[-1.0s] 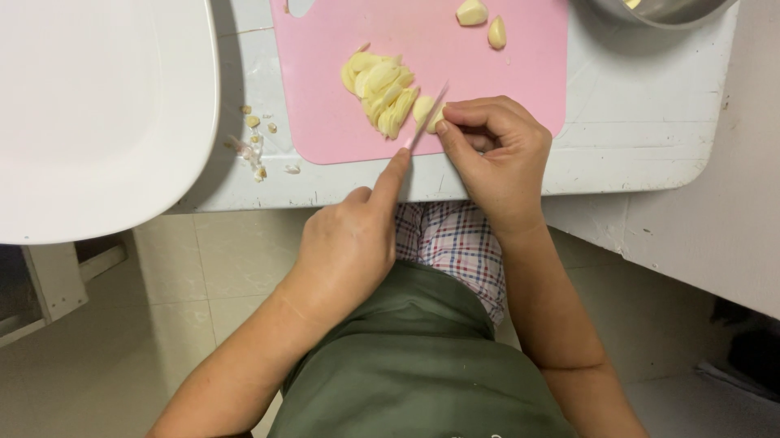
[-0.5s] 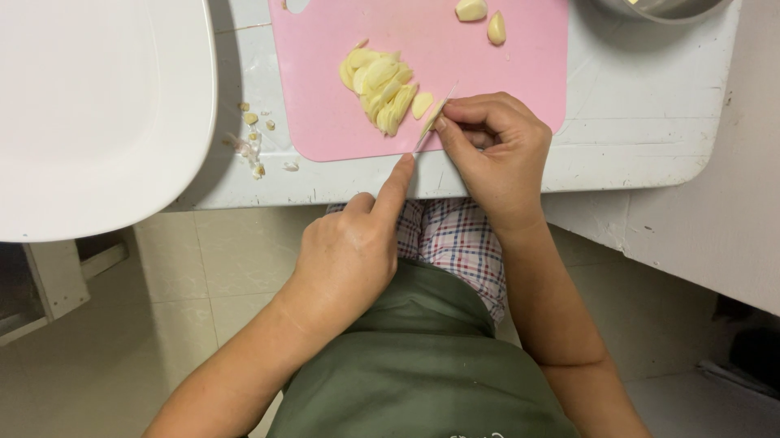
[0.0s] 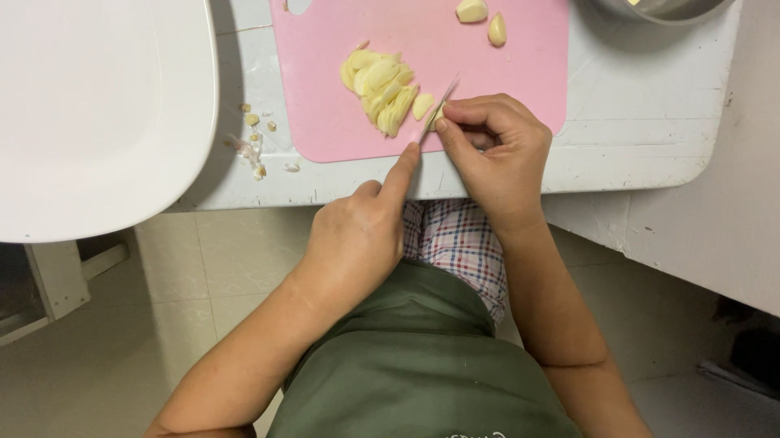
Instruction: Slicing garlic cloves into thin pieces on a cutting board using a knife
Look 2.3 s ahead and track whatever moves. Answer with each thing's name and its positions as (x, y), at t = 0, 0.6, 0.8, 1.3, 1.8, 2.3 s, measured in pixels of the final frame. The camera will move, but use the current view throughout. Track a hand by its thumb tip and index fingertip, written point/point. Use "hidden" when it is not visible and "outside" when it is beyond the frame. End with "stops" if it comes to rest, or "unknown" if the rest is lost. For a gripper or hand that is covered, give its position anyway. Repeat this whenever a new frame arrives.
left hand: (388, 213)/(410, 146) (374, 230)/(404, 161) (380, 226)/(406, 155) (389, 207)/(414, 139) (377, 215)/(398, 151) (380, 211)/(398, 149)

